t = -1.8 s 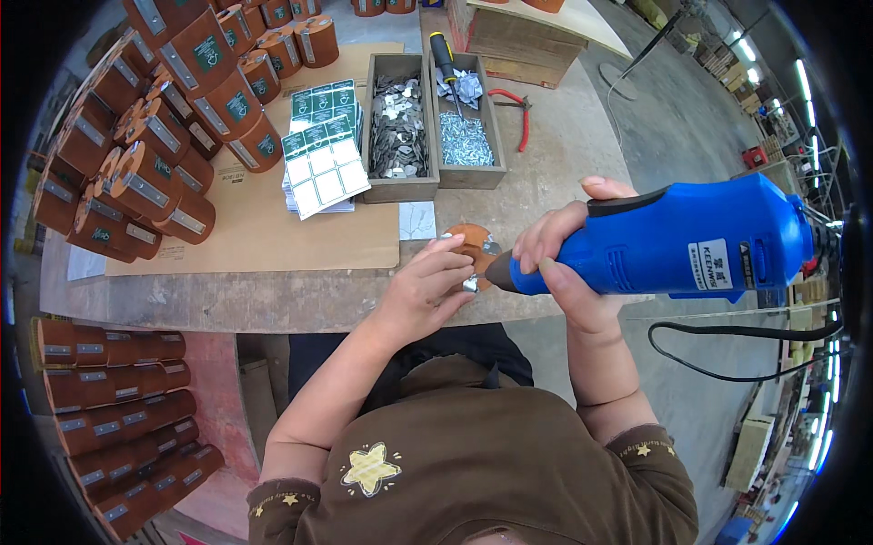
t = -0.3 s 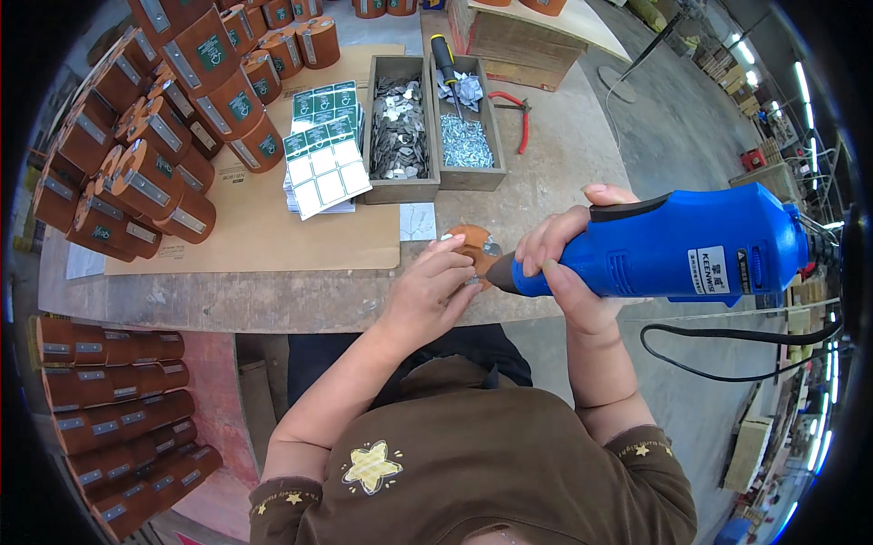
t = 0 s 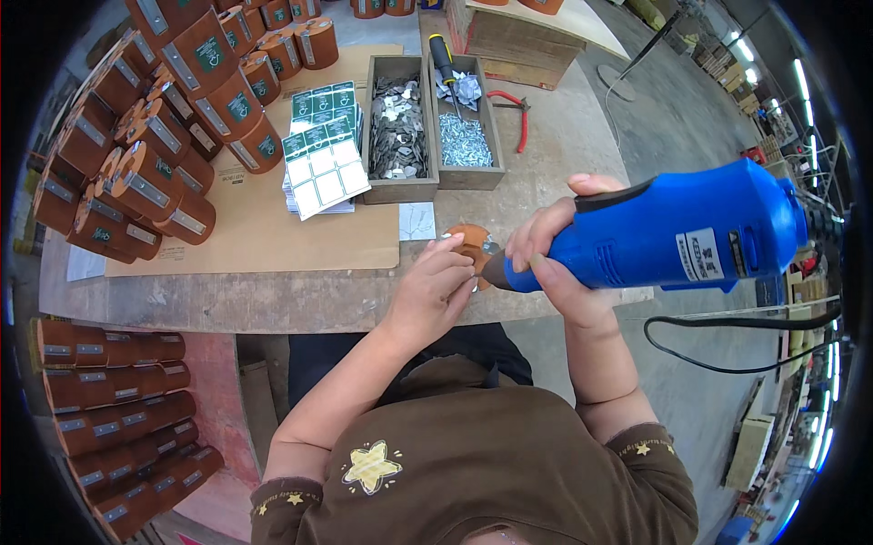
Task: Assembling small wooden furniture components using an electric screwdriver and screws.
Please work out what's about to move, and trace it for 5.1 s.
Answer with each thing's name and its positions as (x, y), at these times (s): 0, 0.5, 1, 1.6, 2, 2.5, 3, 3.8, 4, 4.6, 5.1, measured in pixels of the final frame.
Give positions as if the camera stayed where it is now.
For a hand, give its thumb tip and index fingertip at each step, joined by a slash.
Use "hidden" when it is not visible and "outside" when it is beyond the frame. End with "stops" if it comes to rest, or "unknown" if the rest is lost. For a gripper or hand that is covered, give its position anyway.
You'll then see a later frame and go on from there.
blue electric screwdriver: (648, 234) (641, 217) (640, 213) (632, 211) (632, 210) (667, 235) (657, 250) (643, 248) (643, 248) (633, 234) (648, 249)
right hand: (532, 258)/(578, 172) (524, 250)/(563, 169) (523, 246)/(558, 172) (508, 256)/(541, 178) (511, 252)/(543, 179) (657, 239)/(672, 178) (615, 258)/(646, 190) (549, 258)/(600, 190) (546, 263)/(595, 194) (515, 266)/(554, 190) (632, 246)/(638, 210)

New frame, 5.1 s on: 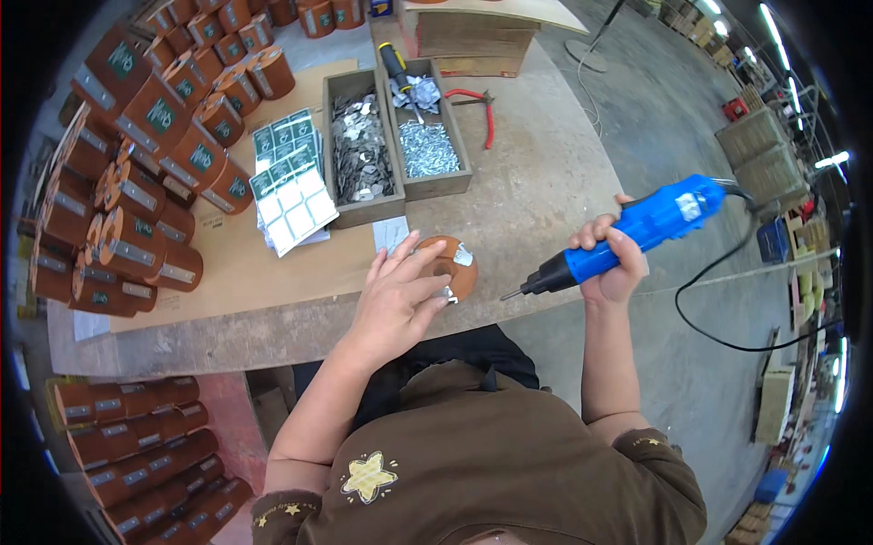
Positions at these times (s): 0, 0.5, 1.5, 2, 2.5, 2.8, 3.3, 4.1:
blue electric screwdriver: (633, 234) (559, 242) stops
brown wooden cylinder with metal strips: (446, 270) (450, 285) (464, 285) (462, 286) (463, 284) (465, 290) (462, 287) (445, 277)
left hand: (438, 301)/(445, 280) (434, 303)/(435, 249) (467, 295)/(464, 248) (465, 295)/(460, 248) (453, 278)/(454, 244) (466, 297)/(466, 252) (464, 297)/(466, 251) (446, 302)/(438, 271)
right hand: (615, 234)/(619, 194) (545, 235)/(543, 238) (552, 237)/(555, 231) stops

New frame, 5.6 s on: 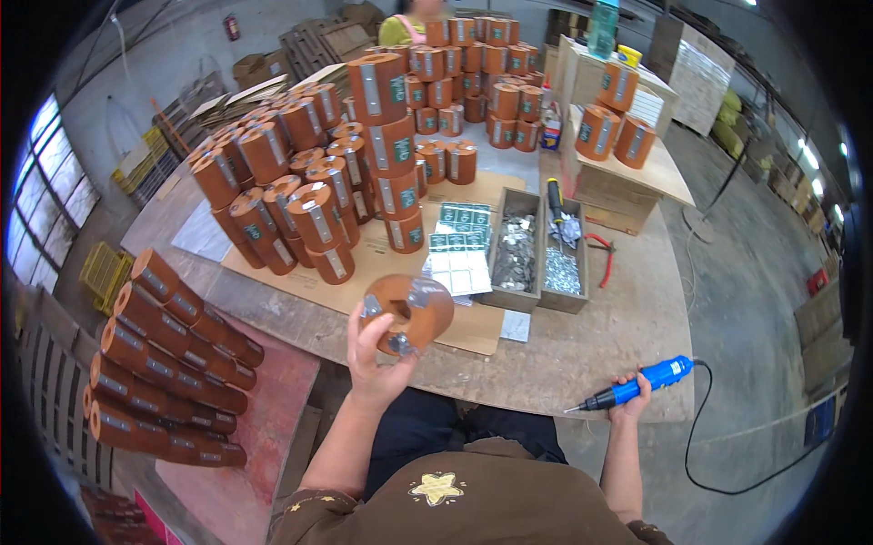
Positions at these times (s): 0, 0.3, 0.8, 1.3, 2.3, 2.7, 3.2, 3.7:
brown wooden cylinder with metal strips: (408, 312) (333, 288) (274, 137) (297, 141) (441, 123) (438, 124) stops
brown wooden cylinder with metal strips: (378, 89) (378, 89) (378, 89) (378, 89) (378, 89) (378, 89) (376, 82) (469, 201)
left hand: (423, 348)/(389, 318) (361, 324)/(304, 292) (283, 158)/(248, 128) (295, 153)/(261, 126) (442, 132)/(422, 113) (489, 117)/(465, 89) (406, 78)/(332, 61) (508, 246)/(445, 150)

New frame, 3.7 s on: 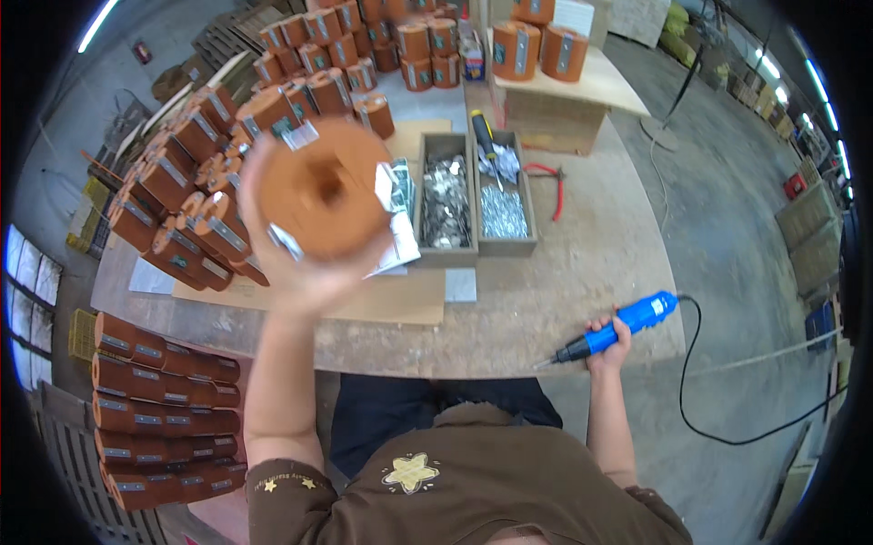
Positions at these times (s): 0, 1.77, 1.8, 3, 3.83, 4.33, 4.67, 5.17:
blue electric screwdriver: (621, 327) (603, 328) (607, 328) (649, 293) (673, 384) (575, 346) (620, 327) (634, 257)
brown wooden cylinder with metal strips: (326, 188) (464, 333) stops
left hand: (388, 228)/(272, 143) (490, 234)/(492, 235) (489, 232)/(491, 234) (464, 343)/(473, 336) (526, 417)/(526, 422) (490, 426)/(503, 425) (475, 388)/(495, 384) (498, 355)/(504, 349)
right hand: (618, 319)/(617, 306) (602, 329)/(603, 314) (602, 328)/(602, 312) (637, 296)/(647, 254) (686, 396)/(702, 325) (674, 350)/(658, 323) (665, 332)/(651, 280) (699, 248)/(678, 209)

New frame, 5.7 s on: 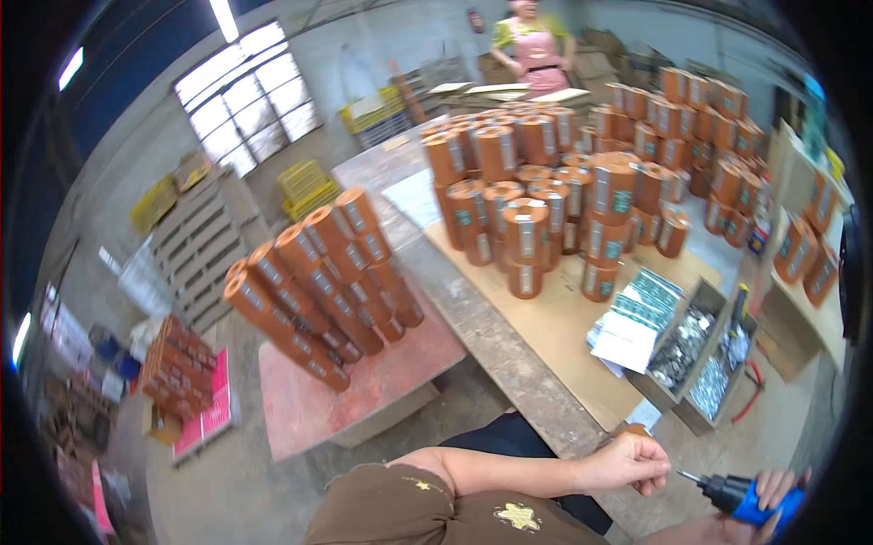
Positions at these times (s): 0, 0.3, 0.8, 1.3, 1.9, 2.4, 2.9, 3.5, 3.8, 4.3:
blue electric screwdriver: (769, 476) (776, 473) (788, 469) (781, 449) (781, 467) (780, 472) (786, 477) hidden hidden (774, 504)
small silver screw: hidden (662, 459) (674, 450) (663, 452) (670, 463) (693, 458) (700, 451) (719, 450) (717, 456) (693, 472)
left hand: (664, 463)/(664, 471) (656, 453)/(656, 460) (670, 441)/(670, 450) (661, 442)/(658, 454) (673, 459)/(665, 471) (696, 438)/(698, 434) (659, 364)/(667, 358) (663, 356)/(684, 348) (679, 340)/(681, 342) (695, 327)/(696, 317)

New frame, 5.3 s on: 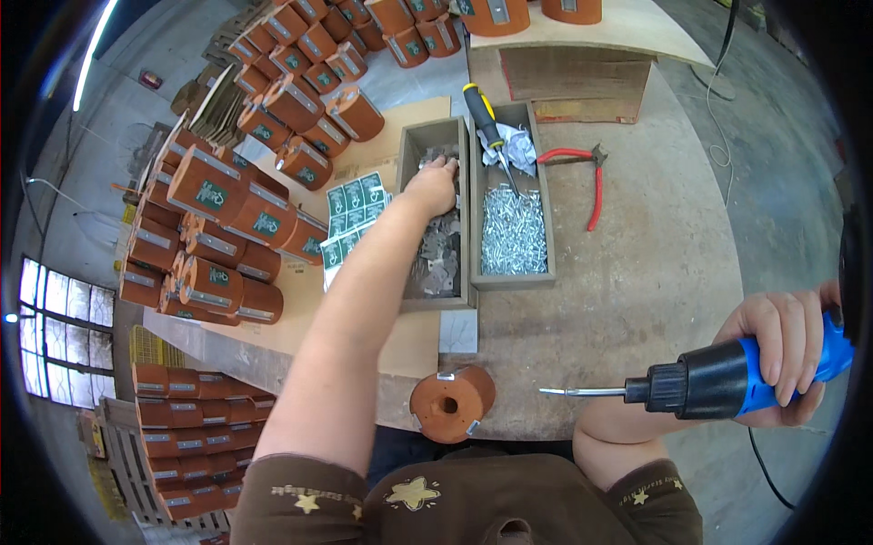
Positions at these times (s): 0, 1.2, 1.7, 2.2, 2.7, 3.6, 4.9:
blue electric screwdriver: (764, 371) hidden hidden (702, 522) (706, 493) (705, 508) (662, 543)
brown wooden cylinder with metal strips: (452, 403) (452, 403) (452, 403) (452, 403) (452, 403) (452, 403) (497, 408)
small silver screw: (550, 391) hidden hidden (527, 472) (527, 463) (534, 469) (508, 493)
small flat metal plate: hidden hidden hidden hidden (442, 265) (442, 236) hidden
left hand: (449, 182)/(456, 166) (455, 215)/(459, 192) (444, 222)/(450, 211) (411, 219)/(420, 201) (431, 271)/(442, 252) (440, 239)/(439, 233) (496, 444)/(493, 439)

